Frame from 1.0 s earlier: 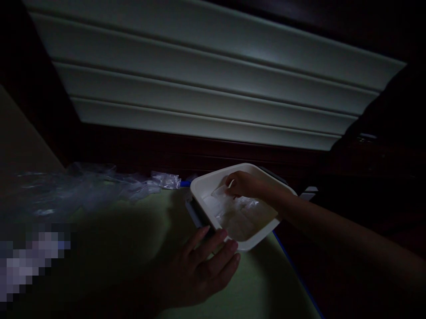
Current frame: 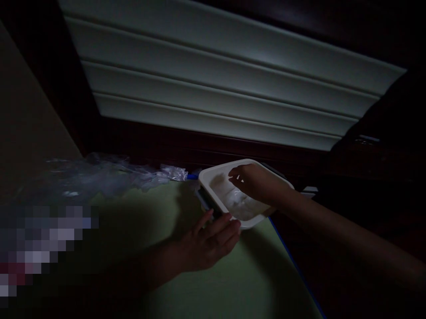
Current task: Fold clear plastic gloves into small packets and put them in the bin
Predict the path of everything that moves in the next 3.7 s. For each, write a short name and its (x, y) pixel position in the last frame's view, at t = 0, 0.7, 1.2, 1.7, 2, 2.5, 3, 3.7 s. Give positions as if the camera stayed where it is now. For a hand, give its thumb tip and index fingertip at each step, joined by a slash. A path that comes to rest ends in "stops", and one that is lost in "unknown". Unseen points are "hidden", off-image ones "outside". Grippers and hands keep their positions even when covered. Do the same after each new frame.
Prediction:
clear plastic glove: (50, 202) (50, 202) (50, 202) outside outside (92, 209) (138, 251) outside
left hand: (226, 242)/(237, 235) (118, 303)/(123, 296) outside/(89, 315) unknown
right hand: (231, 179)/(229, 179) (145, 239)/(156, 239) outside/(5, 229) outside (2, 220)/(11, 213) (98, 194)/(95, 190) (166, 258)/(170, 268) (166, 291)/(170, 302)

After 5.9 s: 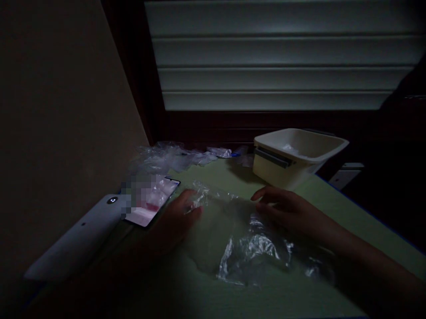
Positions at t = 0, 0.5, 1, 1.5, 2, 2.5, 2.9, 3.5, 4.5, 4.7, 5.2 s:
clear plastic glove: (241, 241) (241, 243) (240, 233) (242, 233) (237, 223) (234, 222) (233, 220) (233, 228) (233, 235) stops
right hand: (252, 206)/(253, 206) (251, 216)/(249, 221) (248, 260)/(244, 271) (288, 314)/outside (250, 250)/(249, 258) (243, 251)/(227, 240) (248, 246)/(225, 239) (240, 224)/(237, 234) (241, 220)/(240, 231) (243, 220)/(234, 221) (245, 226)/(240, 208)

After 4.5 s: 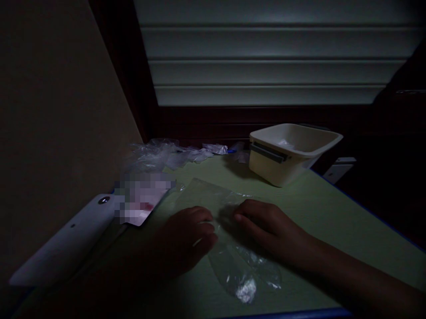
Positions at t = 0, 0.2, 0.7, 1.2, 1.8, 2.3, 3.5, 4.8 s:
clear plastic glove: (228, 232) (228, 233) (230, 234) (237, 238) (239, 238) (241, 240) (240, 239) (229, 225)
left hand: (216, 232)/(213, 238) (212, 235)/(215, 214) (211, 239)/(215, 215) (211, 245)/(220, 220) (211, 246)/(221, 220) (210, 250)/(225, 225) (210, 250)/(223, 223) unknown
right hand: (236, 217)/(235, 228) (237, 217)/(229, 218) (240, 222)/(236, 205) (247, 199)/(244, 200) (243, 207)/(250, 208) (232, 202)/(234, 206) (237, 208)/(231, 191) (237, 232)/(228, 205)

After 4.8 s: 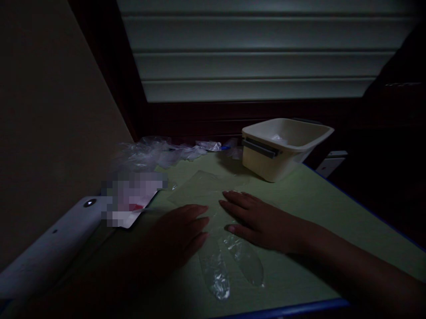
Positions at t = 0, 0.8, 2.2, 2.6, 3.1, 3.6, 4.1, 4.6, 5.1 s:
clear plastic glove: (221, 224) (222, 214) (223, 211) (223, 213) stops
right hand: (229, 230)/(221, 204) (231, 245)/(216, 228) (234, 246)/(228, 252) (232, 239)/(230, 243) (226, 228)/(228, 235) (227, 218)/(219, 212) (226, 224)/(220, 226) (223, 233)/(223, 232) (231, 214)/(231, 220)

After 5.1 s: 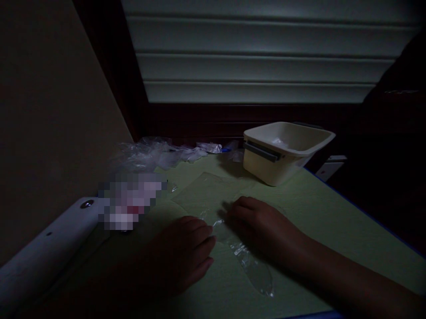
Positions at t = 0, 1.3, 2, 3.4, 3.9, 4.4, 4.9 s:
clear plastic glove: (225, 219) (234, 222) (234, 221) (233, 220) (235, 226) stops
left hand: (210, 257)/(212, 253) (208, 250)/(211, 252) (208, 253)/(213, 249) (209, 255)/(208, 254) (215, 274)/(212, 267) (213, 273)/(222, 258) (216, 267)/(214, 264)
right hand: (231, 219)/(231, 224) (239, 288)/(221, 277) (238, 271)/(228, 281) (236, 253)/(236, 265) (230, 217)/(229, 224) (229, 217)/(226, 219) (226, 237)/(224, 241)

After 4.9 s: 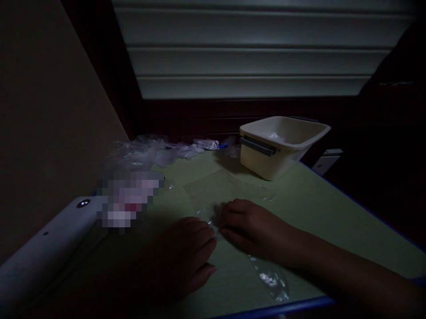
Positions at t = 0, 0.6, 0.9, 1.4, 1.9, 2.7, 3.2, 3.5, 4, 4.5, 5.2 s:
left hand: (213, 260)/(212, 257) (213, 263)/(210, 257) (213, 262)/(211, 256) (212, 260)/(207, 253) (203, 238)/(203, 241) (210, 251)/(210, 253) (205, 250)/(208, 255) (207, 251)/(209, 253) (209, 250)/(206, 255) (207, 252)/(207, 252) (210, 253)/(209, 251)
right hand: (223, 231)/(221, 235) (224, 226)/(216, 224) (221, 232)/(208, 227) (225, 217)/(218, 215) (224, 219)/(223, 224) (237, 314)/(216, 278) (231, 269)/(218, 274) (234, 266)/(227, 276) (227, 243)/(226, 250) (225, 238)/(222, 244) (224, 230)/(226, 238)

